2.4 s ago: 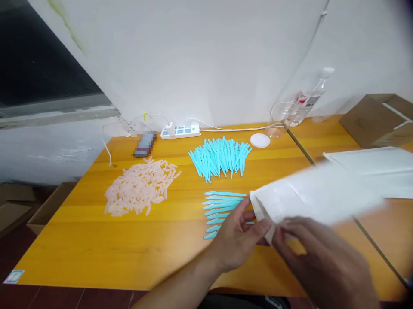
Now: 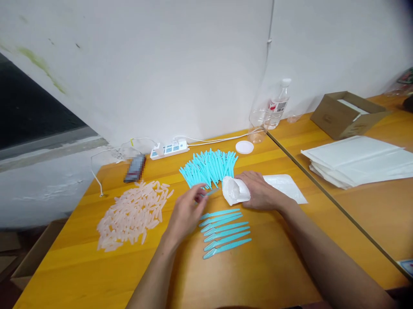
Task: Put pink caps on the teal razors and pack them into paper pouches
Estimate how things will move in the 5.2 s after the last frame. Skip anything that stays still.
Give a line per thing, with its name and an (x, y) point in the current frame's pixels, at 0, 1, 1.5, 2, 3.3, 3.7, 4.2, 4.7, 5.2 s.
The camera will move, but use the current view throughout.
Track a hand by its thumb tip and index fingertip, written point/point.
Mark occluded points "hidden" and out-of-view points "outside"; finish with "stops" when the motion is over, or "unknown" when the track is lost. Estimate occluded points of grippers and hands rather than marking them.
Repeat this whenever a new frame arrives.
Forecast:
white paper pouch: (266, 190) (265, 189) (264, 191) (261, 192) (258, 195) (266, 191) (260, 194) stops
capped teal razor: (221, 213) (224, 210) (195, 194) (226, 198) hidden hidden hidden hidden hidden
capped teal razor: (221, 218) (221, 218) (221, 218) (221, 218) (225, 200) hidden hidden hidden hidden
capped teal razor: (222, 222) (222, 222) (222, 222) (222, 222) (222, 222) (224, 216) (208, 189) (232, 201) hidden
left hand: (208, 197)/(208, 188) (226, 210)/(228, 208) (189, 194)/(181, 179) (224, 208)/(228, 201) (217, 208)/(221, 205) (220, 216)/(224, 214) (208, 191)/(195, 181) (223, 191)/(211, 173) (227, 227)/(232, 228)
right hand: (244, 200)/(235, 185) (243, 198)/(234, 181) (242, 202)/(233, 185) (237, 202)/(231, 186) (238, 206)/(228, 187) (243, 200)/(235, 183) (240, 206)/(229, 187) (233, 212)/(225, 195) (240, 205)/(230, 186)

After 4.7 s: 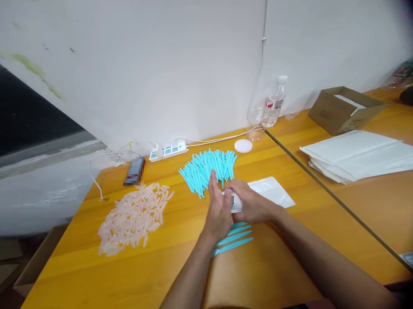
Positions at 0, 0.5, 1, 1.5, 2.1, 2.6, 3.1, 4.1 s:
white paper pouch: (259, 193) (262, 192) (254, 198) (252, 198) (258, 197) (257, 199) stops
capped teal razor: (236, 225) (230, 227) (177, 198) (208, 202) hidden hidden hidden hidden
capped teal razor: (235, 230) (235, 230) (235, 230) (235, 230) (215, 220) (221, 204) hidden hidden
left hand: (222, 191)/(210, 173) (228, 227)/(232, 228) (188, 198)/(170, 187) (211, 211)/(215, 202) (212, 222)/(215, 216) (220, 213)/(221, 196) (229, 238)/(233, 241) (229, 247)/(233, 248)
right hand: (234, 212)/(225, 195) (240, 204)/(229, 186) (234, 212)/(221, 193) (231, 210)/(217, 186) (238, 209)/(222, 185) (232, 211)/(217, 188) (237, 215)/(220, 199) (237, 216)/(220, 200)

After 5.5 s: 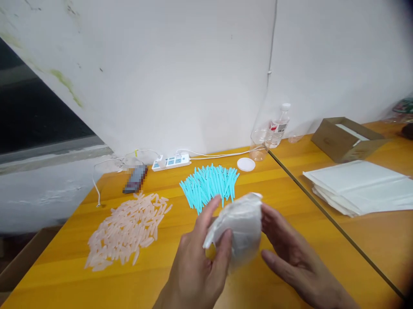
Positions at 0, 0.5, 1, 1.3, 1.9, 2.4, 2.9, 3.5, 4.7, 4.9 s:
white paper pouch: (237, 230) (287, 166) (280, 164) stops
teal razor: hidden hidden hidden hidden (205, 211) (203, 232) (205, 229) (208, 229) (216, 237) (216, 237)
translucent pink cap: hidden hidden hidden hidden (152, 234) (173, 227) (184, 224) (186, 229) (201, 239) (201, 239)
left hand: (234, 232)/(220, 194) (235, 237)/(228, 211) (201, 220)/(201, 228) (194, 208)/(191, 219) (152, 237)/(155, 234) (173, 225)/(175, 219) (180, 224)/(181, 224) (185, 229)/(184, 231) (159, 223)/(161, 221) (156, 220)/(158, 219)
right hand: (257, 249)/(254, 203) (304, 154)/(304, 153) unknown

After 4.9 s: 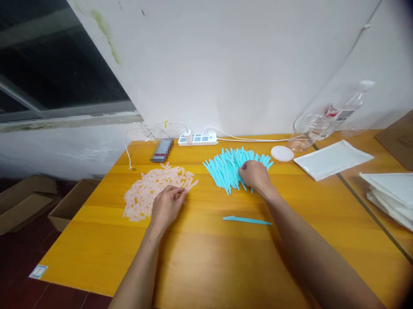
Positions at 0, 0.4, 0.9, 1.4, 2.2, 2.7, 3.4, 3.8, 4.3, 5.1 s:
teal razor: (243, 179) (246, 191) (247, 202) (247, 202) (247, 207) (247, 208) (246, 219) (253, 223) stops
translucent pink cap: (187, 190) (193, 190) (222, 197) (227, 200) (230, 204) (232, 207) (231, 218) (233, 221) stops
teal razor: hidden hidden hidden hidden hidden hidden hidden hidden (245, 188) (242, 203)
translucent pink cap: hidden hidden hidden hidden hidden hidden hidden hidden (198, 186) (222, 200)
left hand: (184, 193)/(185, 192) (195, 192)/(194, 191) (219, 196)/(216, 195) (225, 202)/(225, 205) (226, 204)/(226, 208) (229, 207)/(230, 212) (232, 228)/(233, 216) (201, 191)/(202, 185) (199, 189)/(200, 189) (221, 200)/(223, 200)
right hand: (243, 168)/(243, 171) (250, 196)/(251, 199) (250, 203)/(259, 215) (250, 203)/(254, 216) (249, 206)/(252, 219) (249, 209)/(253, 221) (249, 227)/(247, 221) (231, 178)/(235, 181) (239, 180)/(239, 182) (249, 203)/(247, 209)

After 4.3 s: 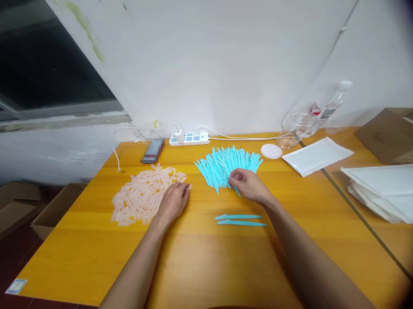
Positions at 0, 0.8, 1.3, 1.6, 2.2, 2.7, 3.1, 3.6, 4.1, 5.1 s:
teal razor: (235, 186) (236, 199) (246, 215) (246, 219) stops
translucent pink cap: (189, 186) (216, 197) (230, 215) (228, 221) stops
teal razor: hidden hidden hidden hidden hidden hidden (244, 176) (237, 192) (236, 194) (245, 219)
translucent pink cap: hidden hidden hidden hidden hidden (181, 196) (202, 191) (215, 190) (222, 194) (225, 219)
left hand: (190, 189)/(191, 188) (211, 199)/(213, 199) (230, 233)/(237, 225) (211, 219)/(212, 208) (174, 203)/(178, 201) (182, 198)/(183, 198) (205, 193)/(205, 188) (213, 193)/(214, 190) (219, 197)/(219, 194) (174, 210)/(177, 204)
right hand: (229, 178)/(229, 181) (239, 201)/(236, 206) (249, 208)/(250, 214) (233, 175)/(237, 174) (230, 172)/(232, 171) (230, 169)/(231, 171) (239, 165)/(237, 167) (240, 199)/(234, 192) (239, 200)/(233, 197) (240, 170)/(244, 172)

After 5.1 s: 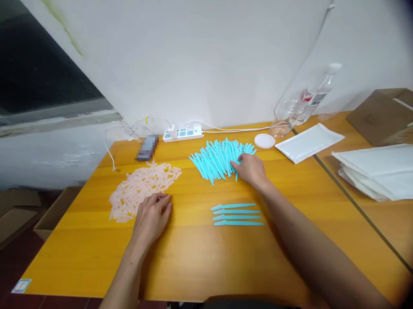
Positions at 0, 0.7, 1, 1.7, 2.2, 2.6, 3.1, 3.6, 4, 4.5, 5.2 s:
teal razor: hidden (236, 169) (233, 181) (229, 189) (229, 191) (233, 204) stops
translucent pink cap: hidden (189, 192) (202, 179) (206, 186) (211, 191) (215, 207) stops
teal razor: hidden hidden hidden hidden hidden hidden hidden hidden hidden (240, 164) (232, 178)
translucent pink cap: hidden hidden hidden hidden hidden hidden hidden hidden (189, 197) (191, 194) (197, 185)
left hand: (170, 204)/(173, 199) (185, 192)/(185, 190) (200, 182)/(199, 179) (203, 189)/(204, 186) (206, 193)/(210, 190) (217, 213)/(222, 205) (194, 219)/(198, 207) (168, 210)/(171, 208) (191, 199)/(192, 193) (194, 193)/(193, 189) (197, 183)/(196, 180)
right hand: (234, 162)/(238, 163) (241, 171)/(239, 173) (236, 184)/(233, 191) (235, 189)/(235, 200) (235, 192)/(237, 203) (239, 202)/(247, 213) (247, 173)/(253, 180) (234, 161)/(236, 164) (235, 160)/(237, 159) (236, 159)/(236, 159) (238, 180)/(241, 184)

